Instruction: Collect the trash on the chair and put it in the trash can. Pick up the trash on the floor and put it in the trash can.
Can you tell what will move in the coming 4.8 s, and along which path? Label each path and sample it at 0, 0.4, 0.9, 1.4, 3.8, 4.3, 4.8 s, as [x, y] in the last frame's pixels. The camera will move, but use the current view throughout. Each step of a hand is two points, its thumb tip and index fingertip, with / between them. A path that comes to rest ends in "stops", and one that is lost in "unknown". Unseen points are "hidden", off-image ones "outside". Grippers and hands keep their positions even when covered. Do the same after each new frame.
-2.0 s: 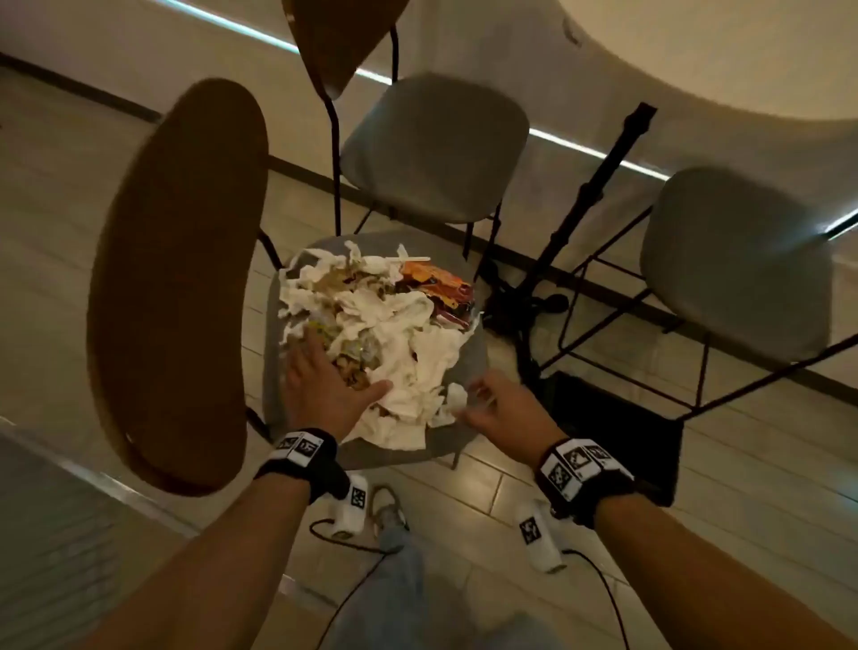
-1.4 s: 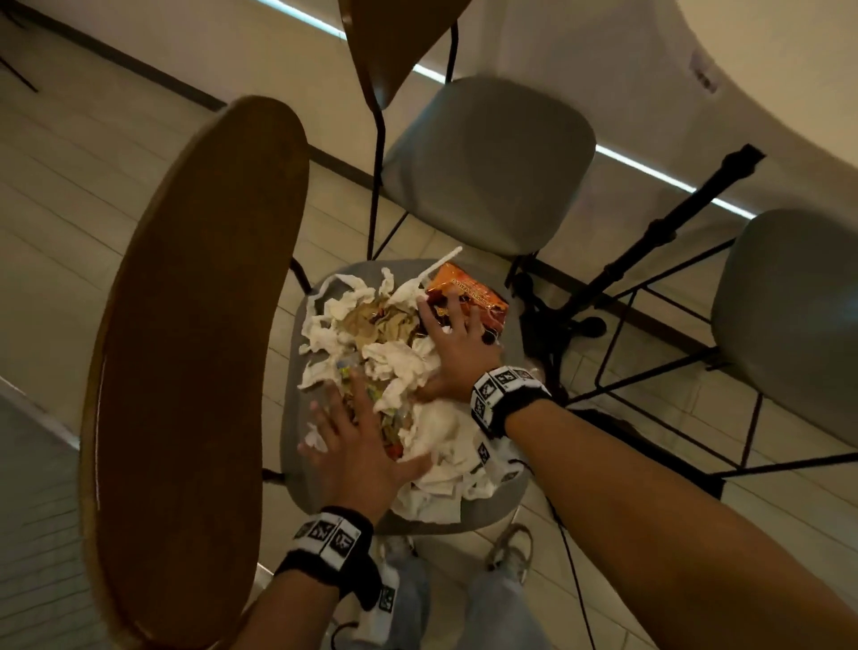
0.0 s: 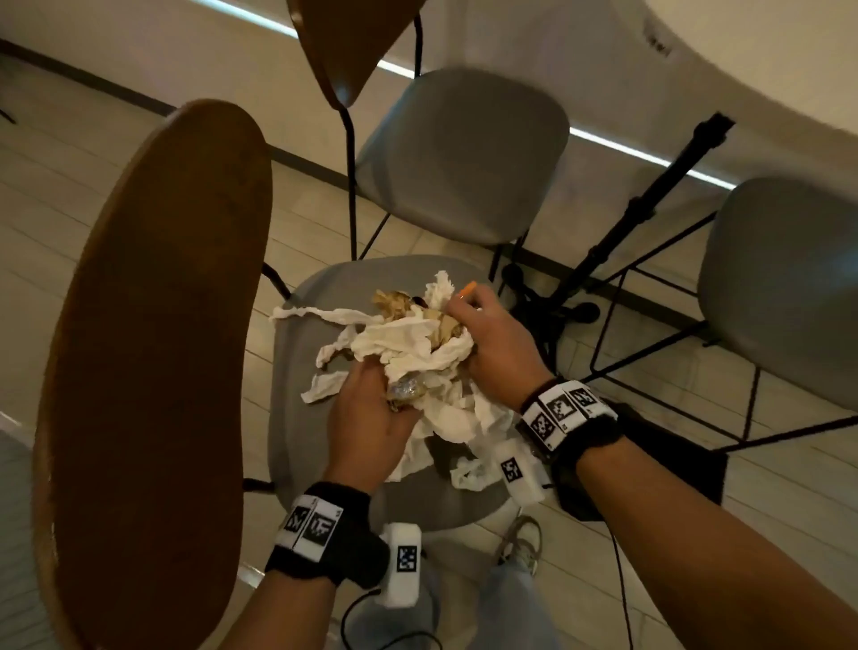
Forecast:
bundle of crumpled tissues and wrappers: [418, 351] [643, 341] outside [695, 466] [615, 460] stops
crumpled white tissue wad: hidden hidden [677, 407] [601, 389] stops
left hand: [423, 399]/[401, 350] [656, 410]/[649, 349] outside [700, 488]/[690, 450] unknown
right hand: [438, 343]/[438, 322] [680, 350]/[698, 324] outside [716, 471]/[722, 452] unknown

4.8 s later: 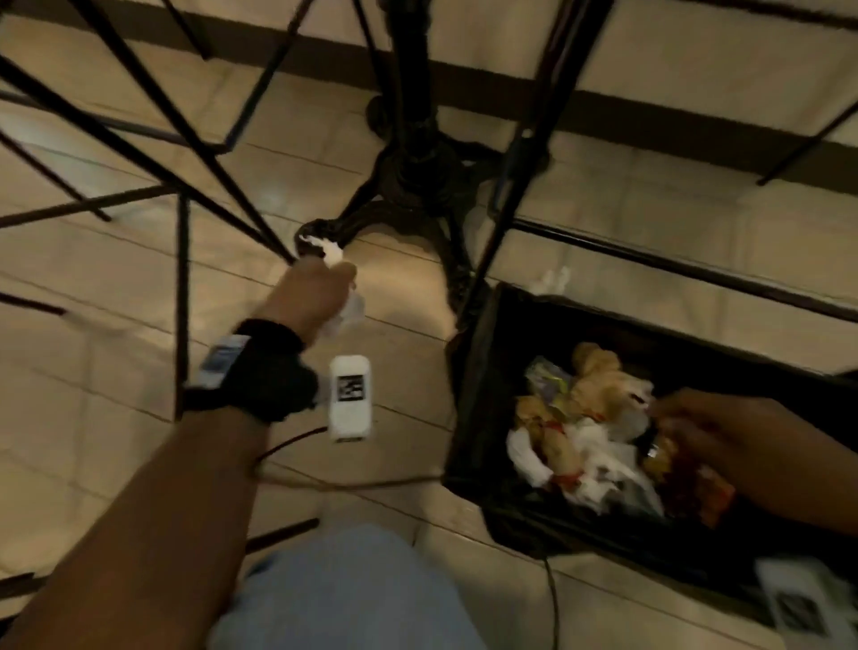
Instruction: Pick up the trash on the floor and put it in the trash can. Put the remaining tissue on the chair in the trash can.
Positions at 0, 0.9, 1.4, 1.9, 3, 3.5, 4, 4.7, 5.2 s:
black lined trash can: [643, 449] [639, 454] [704, 553] [704, 553] [683, 543] [669, 463] [663, 454] stops

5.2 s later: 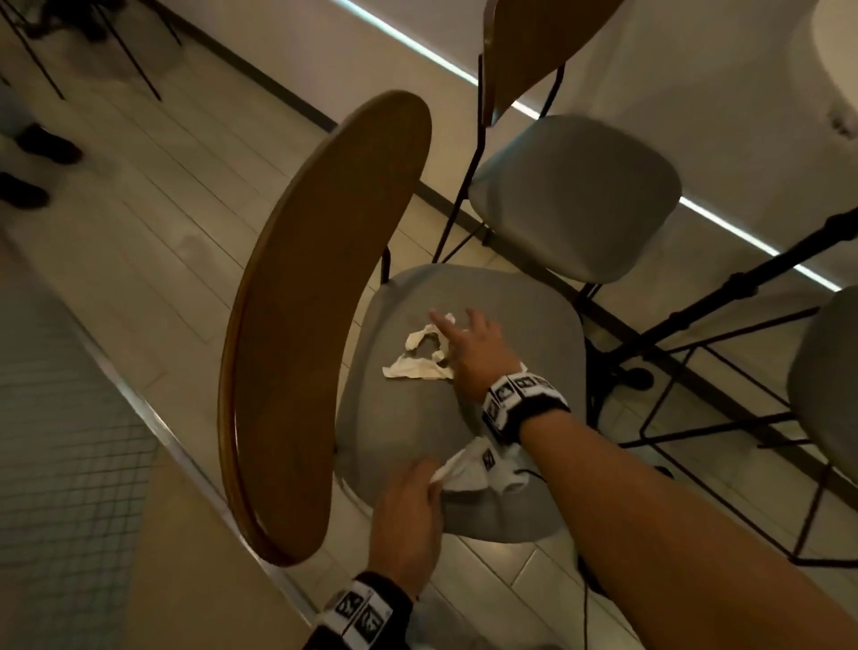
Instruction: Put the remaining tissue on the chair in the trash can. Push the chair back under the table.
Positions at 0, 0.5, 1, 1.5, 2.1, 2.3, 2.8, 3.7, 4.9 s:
long torn tissue strip: [422, 354] [507, 454] [691, 610] hidden hidden hidden hidden hidden hidden
flat white tissue piece: [459, 470] [472, 540] hidden hidden hidden hidden hidden hidden hidden
gray chair with wooden backrest: [456, 399] [456, 399] [456, 399] [456, 399] [456, 399] [456, 399] [456, 399] [521, 455] [751, 623]
left hand: [440, 478]/[450, 468] [461, 524]/[474, 541] [707, 581]/[681, 554] [717, 587]/[698, 550] [771, 621]/[761, 609] outside/[726, 636] [192, 523]/[253, 458] outside/[416, 589] outside/[655, 520]
right hand: [451, 366]/[436, 315] [555, 456]/[548, 459] [754, 645]/[744, 643] [753, 614]/[772, 609] outside outside outside/[284, 528] outside outside

